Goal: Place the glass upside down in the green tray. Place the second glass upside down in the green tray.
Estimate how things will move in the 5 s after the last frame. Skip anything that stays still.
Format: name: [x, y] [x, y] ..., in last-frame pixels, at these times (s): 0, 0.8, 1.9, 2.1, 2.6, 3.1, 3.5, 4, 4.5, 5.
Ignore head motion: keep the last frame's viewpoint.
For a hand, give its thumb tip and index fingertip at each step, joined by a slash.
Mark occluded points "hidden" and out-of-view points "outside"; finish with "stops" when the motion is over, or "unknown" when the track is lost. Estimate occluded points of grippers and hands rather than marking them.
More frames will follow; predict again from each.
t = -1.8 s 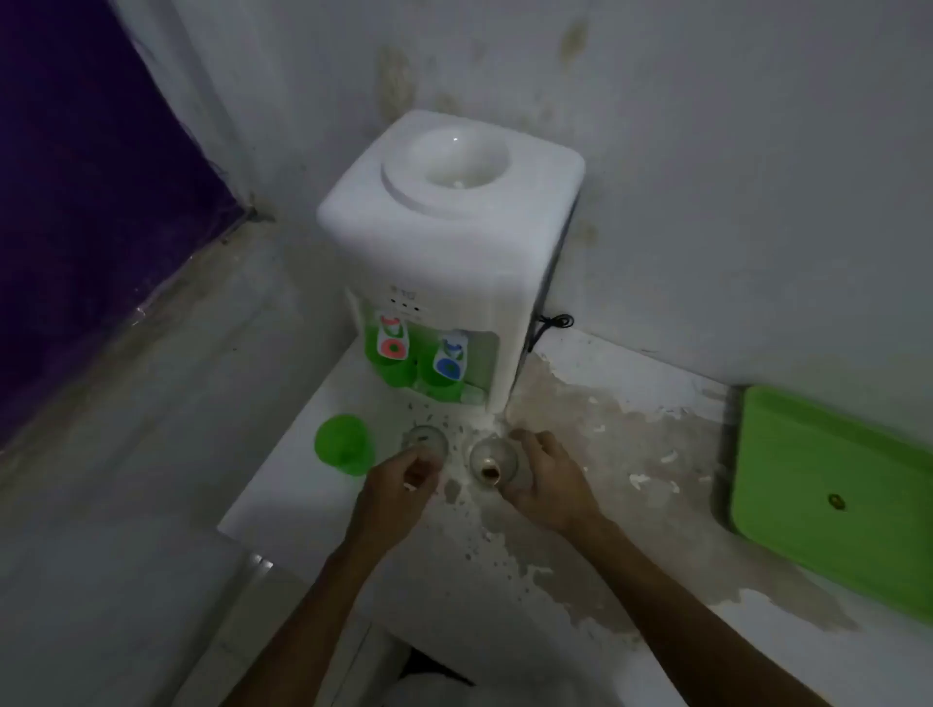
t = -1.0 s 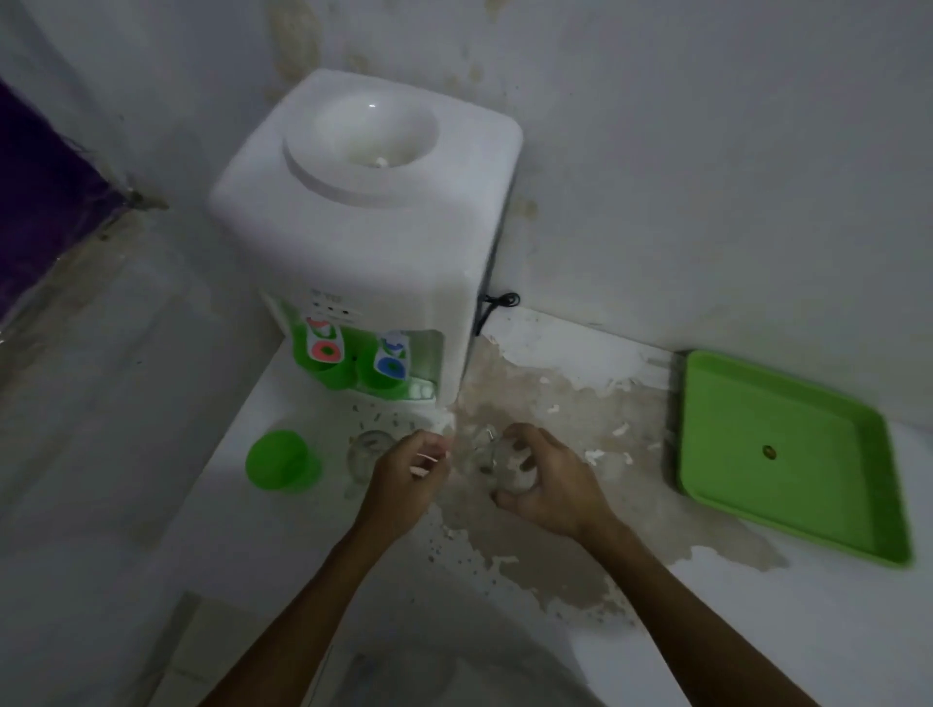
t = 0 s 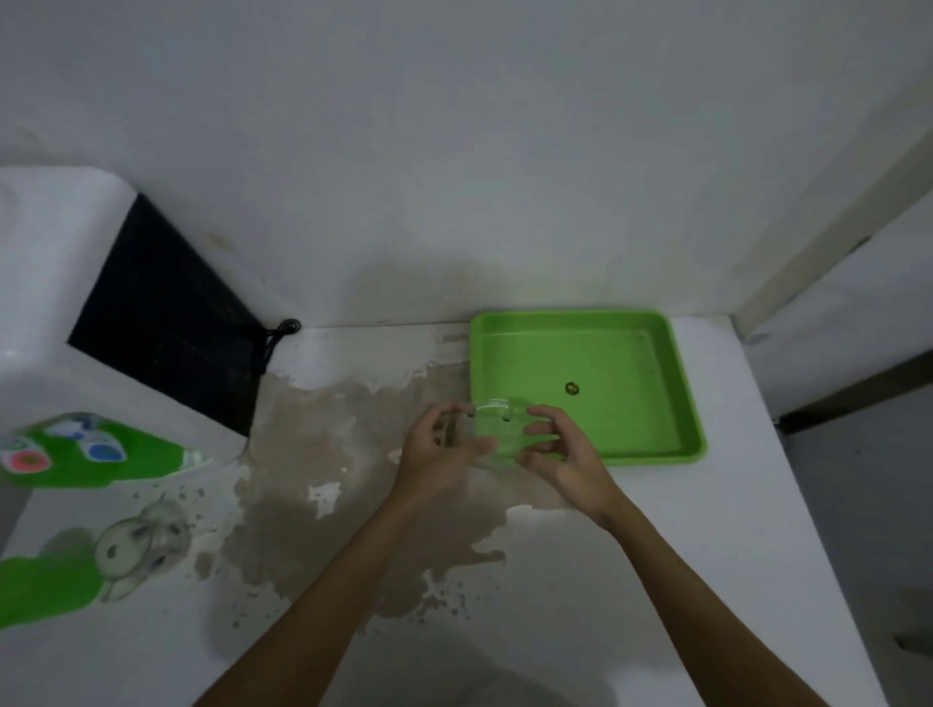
clear glass mug with blue pattern: [141, 544] [141, 544] [139, 540] [153, 538] [192, 522] [361, 503] [524, 502] [592, 420] [578, 422] [578, 425]
left hand: [494, 443]/[472, 417] [526, 447]/[523, 402] [139, 567]/[112, 524] [149, 569]/[126, 512] [186, 548]/[174, 502] [360, 542]/[343, 481] [504, 508]/[491, 463] [491, 458]/[491, 439] [479, 453]/[479, 439] [423, 496]/[424, 481]
right hand: [517, 459]/[525, 416] [561, 420]/[561, 406] [207, 530]/[181, 533] [189, 530]/[172, 530] [242, 512]/[243, 507] [373, 492]/[345, 496] [537, 480]/[531, 478] [570, 428]/[595, 395] [560, 444]/[574, 402] [512, 464]/[509, 450]

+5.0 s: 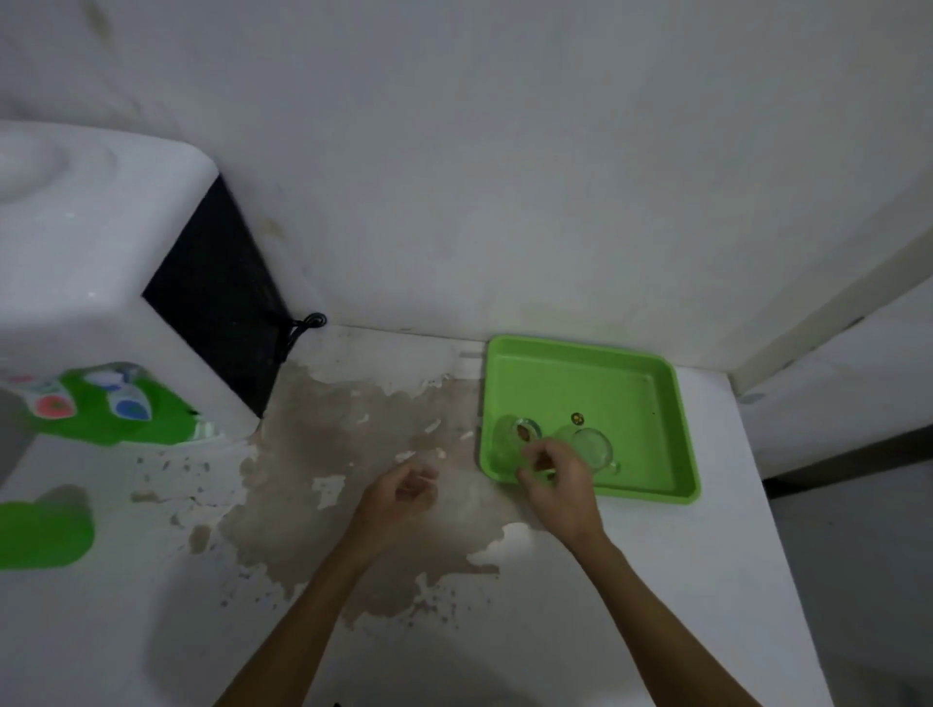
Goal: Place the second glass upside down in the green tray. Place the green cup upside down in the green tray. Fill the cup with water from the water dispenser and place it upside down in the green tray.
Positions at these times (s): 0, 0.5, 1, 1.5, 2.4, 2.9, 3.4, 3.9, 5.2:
green plastic cup: [42, 535] [42, 535] [57, 530] [116, 509] [354, 472] [511, 375] [540, 402] [548, 400] [546, 396]
left hand: [435, 495]/[439, 481] [171, 569]/[172, 553] outside outside [323, 486]/[310, 453] [518, 389]/[510, 347] [554, 406]/[559, 371] [552, 413]/[557, 365] [84, 504]/[85, 490]
right hand: [524, 476]/[523, 462] [243, 525]/[232, 521] outside [46, 545]/[57, 472] [398, 456]/[394, 443] [579, 402]/[583, 394] [598, 392]/[604, 381] [598, 398]/[602, 389] [116, 456]/[157, 401]

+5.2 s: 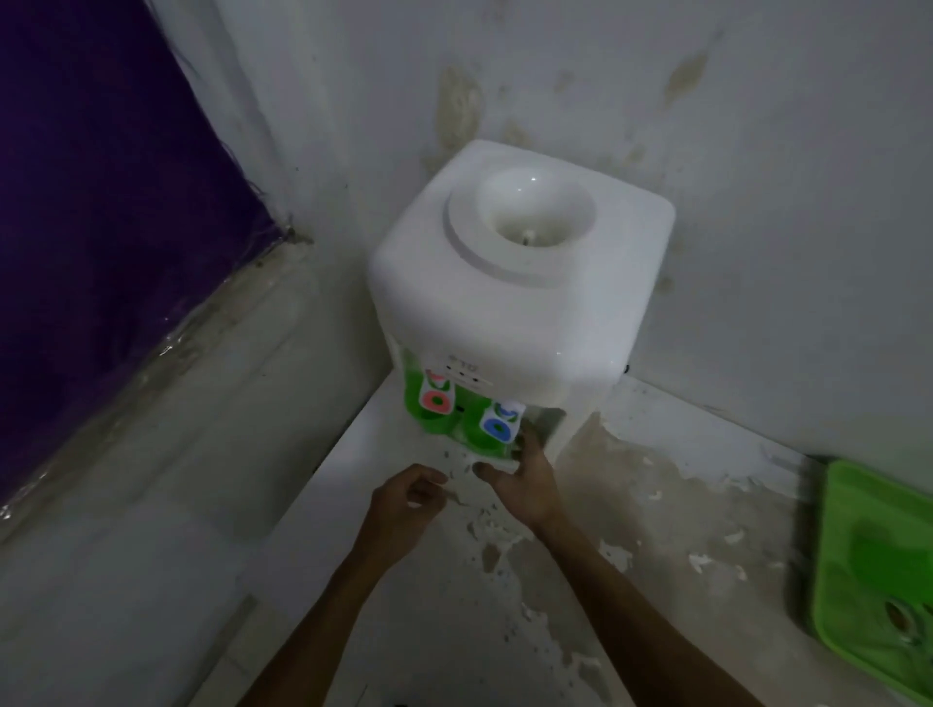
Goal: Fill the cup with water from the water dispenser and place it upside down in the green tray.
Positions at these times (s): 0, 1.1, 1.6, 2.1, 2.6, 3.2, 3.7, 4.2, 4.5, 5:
green plastic cup: [485, 430] [583, 532] [774, 609] outside outside outside outside stops
left hand: [439, 501]/[445, 490] [570, 601]/[558, 521] [791, 684]/[752, 599] outside outside outside outside [854, 681]/[885, 674] [641, 607]/[655, 600] [429, 473]/[421, 449]
right hand: [475, 468]/[506, 421] [589, 553]/[605, 525] [840, 659]/[828, 622] outside outside outside outside outside [731, 597]/[728, 604] [516, 476]/[510, 475]

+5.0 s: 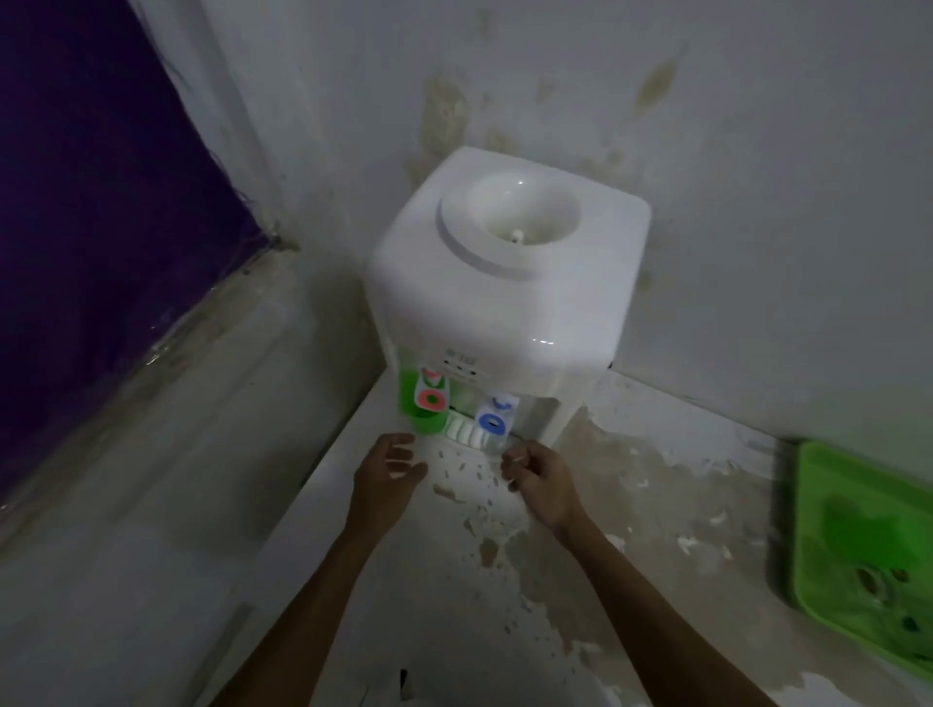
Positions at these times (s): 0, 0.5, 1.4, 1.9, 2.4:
green plastic cup: [423, 404] [424, 409] [620, 540] [898, 620] outside
left hand: [426, 471]/[417, 447] [451, 423]/[416, 386] [662, 595]/[642, 529] outside [930, 613]/outside
right hand: [511, 469]/[506, 468] [508, 461]/[499, 459] [675, 558]/[631, 561] outside outside

